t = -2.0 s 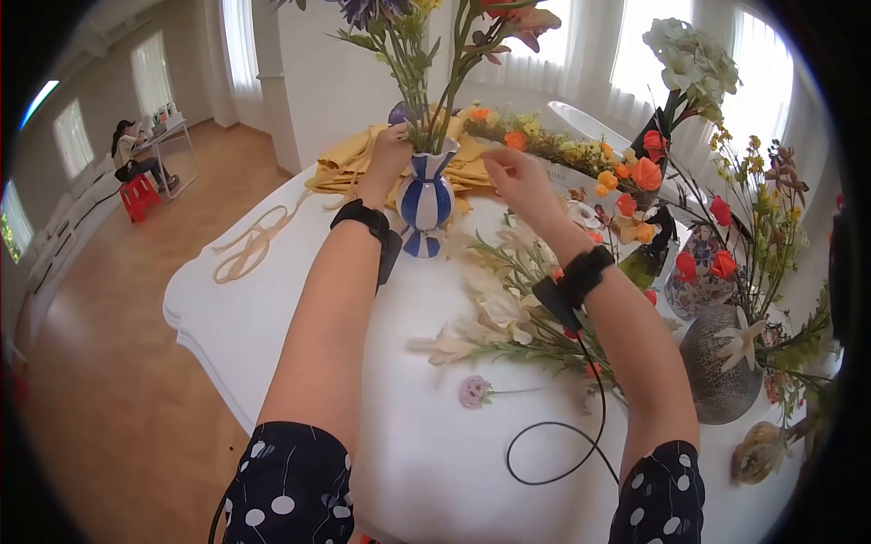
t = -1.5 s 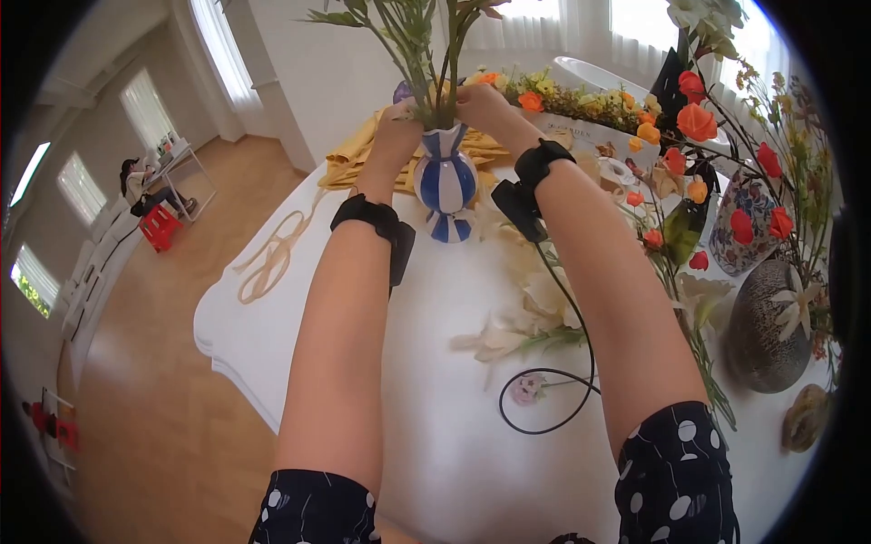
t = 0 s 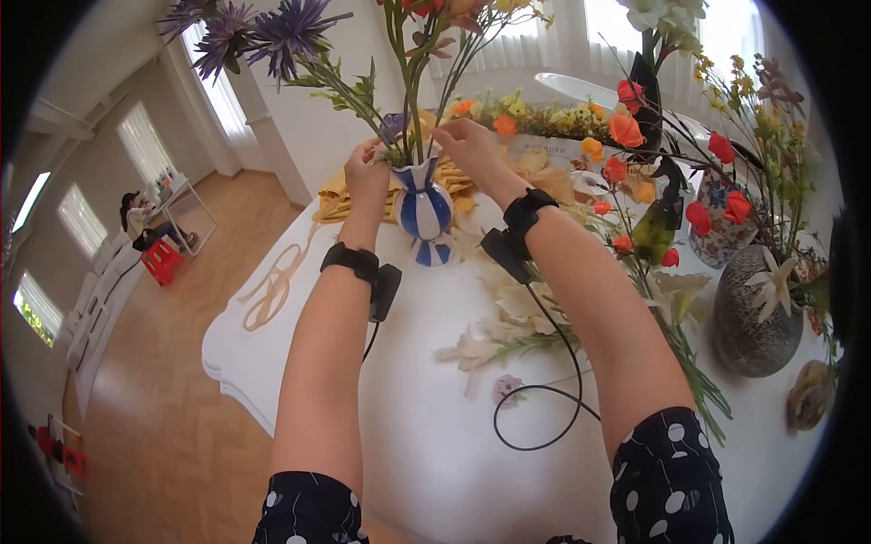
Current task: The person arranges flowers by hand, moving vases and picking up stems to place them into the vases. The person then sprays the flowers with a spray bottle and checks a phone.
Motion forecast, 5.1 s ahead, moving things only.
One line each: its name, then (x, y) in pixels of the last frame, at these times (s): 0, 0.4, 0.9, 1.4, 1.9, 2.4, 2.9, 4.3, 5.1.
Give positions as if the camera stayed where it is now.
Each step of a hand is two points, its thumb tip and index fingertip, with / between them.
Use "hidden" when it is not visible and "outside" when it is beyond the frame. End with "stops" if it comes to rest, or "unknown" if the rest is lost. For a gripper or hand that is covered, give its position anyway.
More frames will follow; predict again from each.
white flower on long bare stem: hidden hidden hidden hidden hidden hidden (639, 340) (603, 380) (116, 326)
sprig of small yellow flowers: (470, 48) (463, 45) (450, 45) (472, 48) hidden hidden hidden (490, 25) (490, 25)
left hand: (384, 146)/(387, 141) (385, 143)/(385, 139) (387, 145)/(388, 137) (383, 149)/(385, 140) (428, 251)/(429, 243) (595, 380)/(605, 371) (600, 386)/(615, 380) (575, 377)/(603, 358) (131, 320)/(158, 310)
right hand: (429, 131)/(437, 137) (432, 127)/(440, 128) (428, 139)/(435, 139) (439, 142)/(448, 141) (526, 208)/(516, 203) (710, 372)/(707, 362) (699, 370)/(698, 363) (735, 426)/(737, 419) (665, 490)/(672, 489)

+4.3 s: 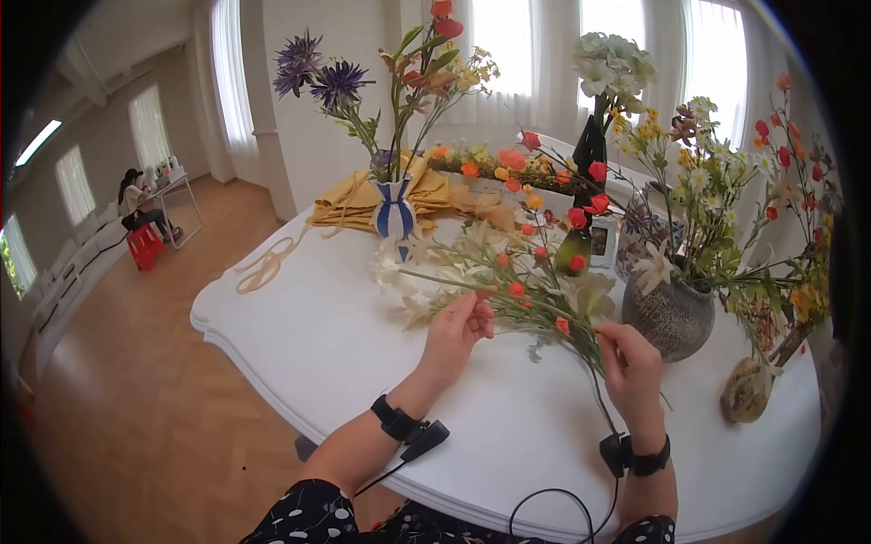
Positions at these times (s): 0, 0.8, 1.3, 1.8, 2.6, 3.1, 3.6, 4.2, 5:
white flower on long bare stem: (483, 291) (196, 210) (211, 125) (290, 93) (356, 84) (360, 92) (364, 82) (374, 90) (384, 108)
left hand: (468, 294)/(491, 291) (211, 208)/(228, 211) (197, 113)/(210, 117) (279, 67)/(286, 74) (355, 96)/(356, 89) (360, 91)/(369, 95) (372, 87)/(374, 91) (372, 88)/(376, 89) (363, 108)/(381, 118)
right hand: (602, 339)/(601, 331) (547, 386)/(540, 362) (504, 397)/(493, 375) (511, 394)/(505, 372) (511, 392)/(508, 371) unknown

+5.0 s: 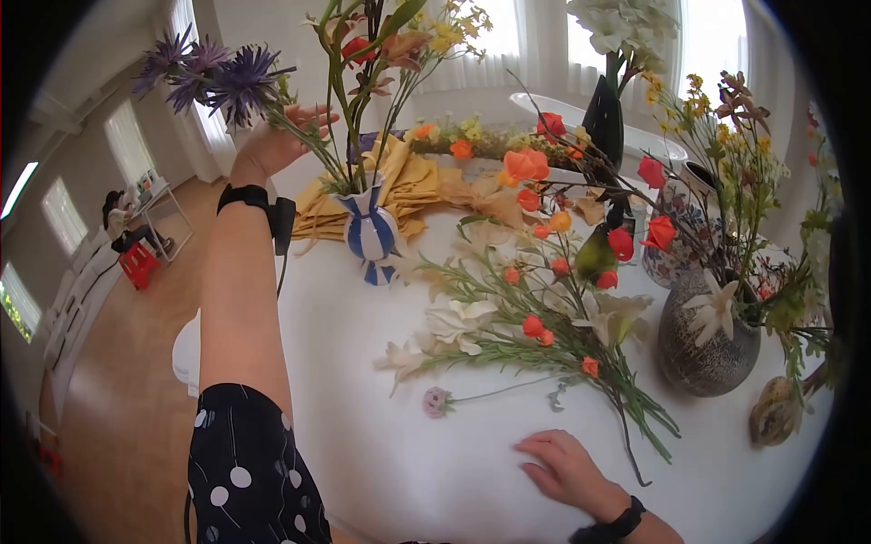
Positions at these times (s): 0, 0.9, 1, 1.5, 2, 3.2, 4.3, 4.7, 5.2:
white flower on long bare stem: (331, 95) (332, 100) (342, 99) (354, 94) (344, 94) hidden hidden hidden hidden
brown branch with orange lantern flowers: (570, 354) (570, 354) (570, 354) (570, 354) (570, 354) (576, 351) (504, 358) (492, 362) (466, 350)
left hand: (300, 102)/(330, 108) (346, 130)/(349, 136) (352, 139)/(355, 142) (355, 146)/(358, 151) (318, 143)/(332, 144) (521, 394)/(536, 392) (531, 413)/(547, 389) (527, 410)/(544, 387) (500, 400)/(517, 376)

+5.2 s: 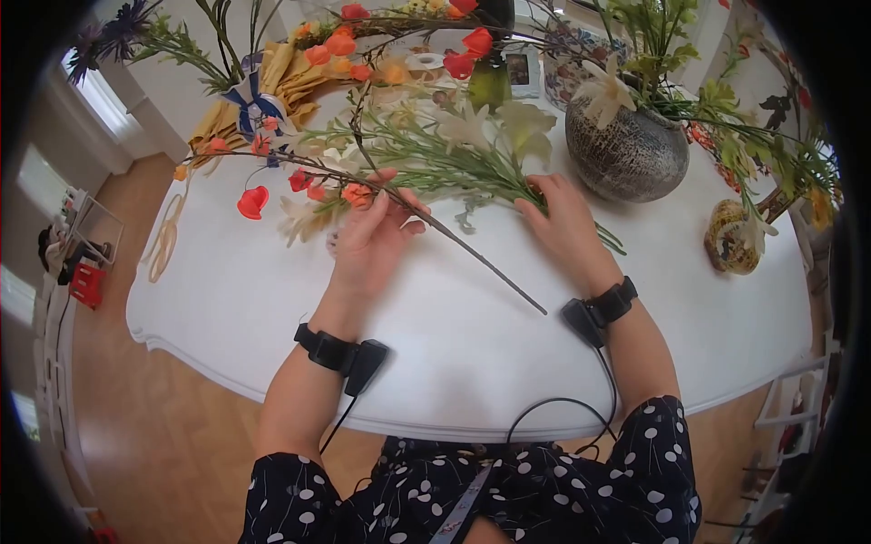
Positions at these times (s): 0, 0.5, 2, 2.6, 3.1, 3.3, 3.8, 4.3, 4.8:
brown branch with orange lantern flowers: (357, 181) (355, 182) (350, 184) (349, 185) (302, 181) (288, 194) (727, 192) (800, 342) hidden
left hand: (380, 195)/(393, 171) (377, 194)/(389, 171) (393, 200)/(407, 176) (390, 199)/(400, 175) (350, 198)/(350, 166) (337, 211)/(336, 176) (646, 270)/(664, 235) (728, 342)/(752, 315) (694, 295)/(710, 275)
right hand: (526, 201)/(532, 183) (536, 182)/(538, 171) (497, 235)/(499, 222) (502, 234)/(504, 221) (501, 239)/(503, 222) (512, 237)/(516, 209) (678, 311)/(702, 254) (742, 343)/(763, 317) (821, 368)/(826, 361)

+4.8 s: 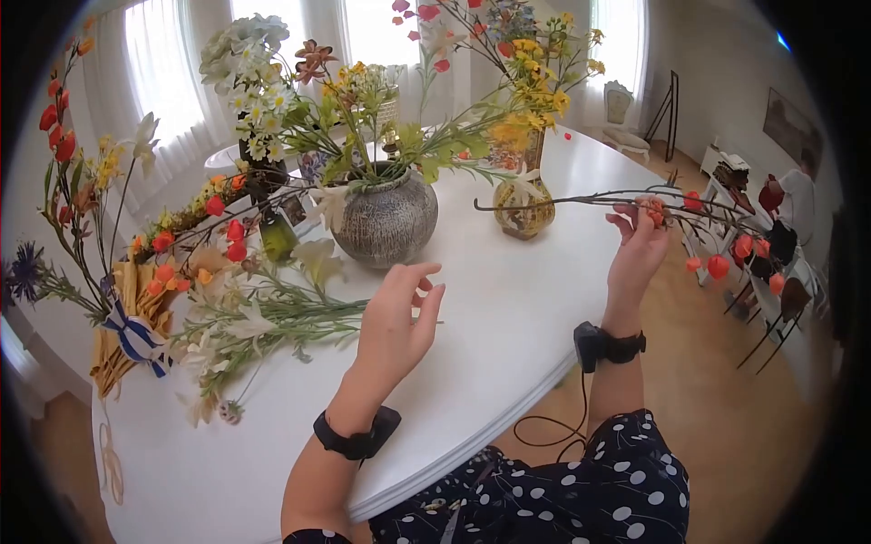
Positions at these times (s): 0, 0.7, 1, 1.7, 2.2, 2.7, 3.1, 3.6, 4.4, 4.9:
brown branch with orange lantern flowers: (660, 207) (610, 193) (608, 184) (493, 72) (434, 85) (444, 136) stops
white lily stem with leaves: (286, 326) (286, 326) (286, 326) (286, 326) (286, 326) (286, 326) (286, 326) (286, 326) (302, 338) (299, 339)
yellow daisy spray with green leaves: (476, 140) (476, 140) (472, 132) (325, 130) (332, 126) (353, 119) (358, 127) stops
left hand: (436, 289)/(437, 267) (460, 203)/(461, 191) (459, 165)/(455, 144) (412, 126)/(382, 109) (406, 125)/(382, 107) (416, 166)/(393, 145) (379, 214)/(363, 194) (320, 313)/(336, 300) (325, 333)/(337, 342) (321, 335)/(329, 342)
right hand: (637, 207)/(639, 198) (589, 202)/(595, 189) (592, 192)/(599, 178) (474, 86)/(479, 78) (419, 111)/(428, 101) (410, 169)/(415, 164) (409, 181)/(421, 165) (373, 274)/(371, 260) (350, 316)/(347, 312) (353, 312)/(349, 306)

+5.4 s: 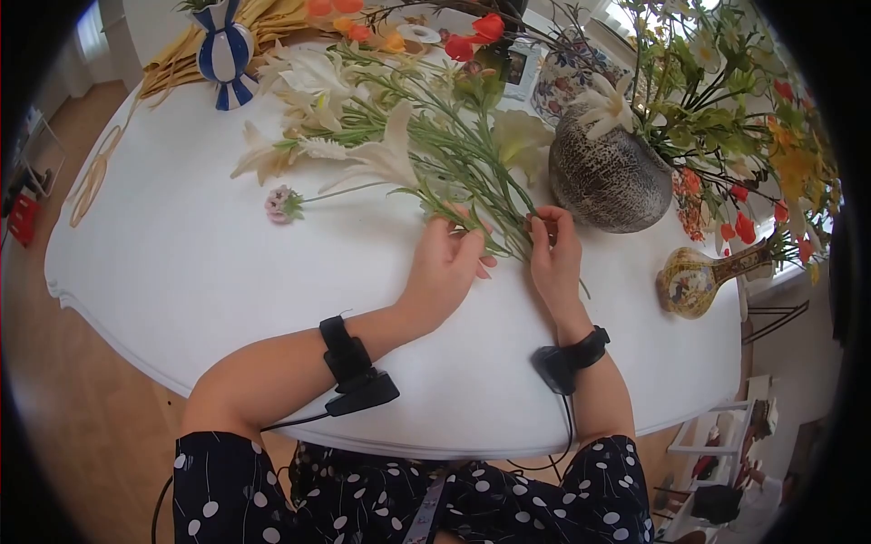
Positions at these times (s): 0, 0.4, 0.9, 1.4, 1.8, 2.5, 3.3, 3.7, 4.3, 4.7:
white lily stem with leaves: (430, 194) (465, 195) (505, 242) (501, 239) (574, 240) hidden (828, 256) (826, 249) hidden (834, 279)
left hand: (477, 231)/(473, 221) (496, 238)/(494, 224) (517, 268)/(518, 252) (504, 264)/(512, 244) (517, 260)/(522, 232) (487, 240)/(489, 229) stops
right hand: (537, 222)/(539, 213) (538, 226)/(538, 217) (525, 273)/(542, 242) (526, 269)/(544, 240) (572, 257)/(589, 240) unknown

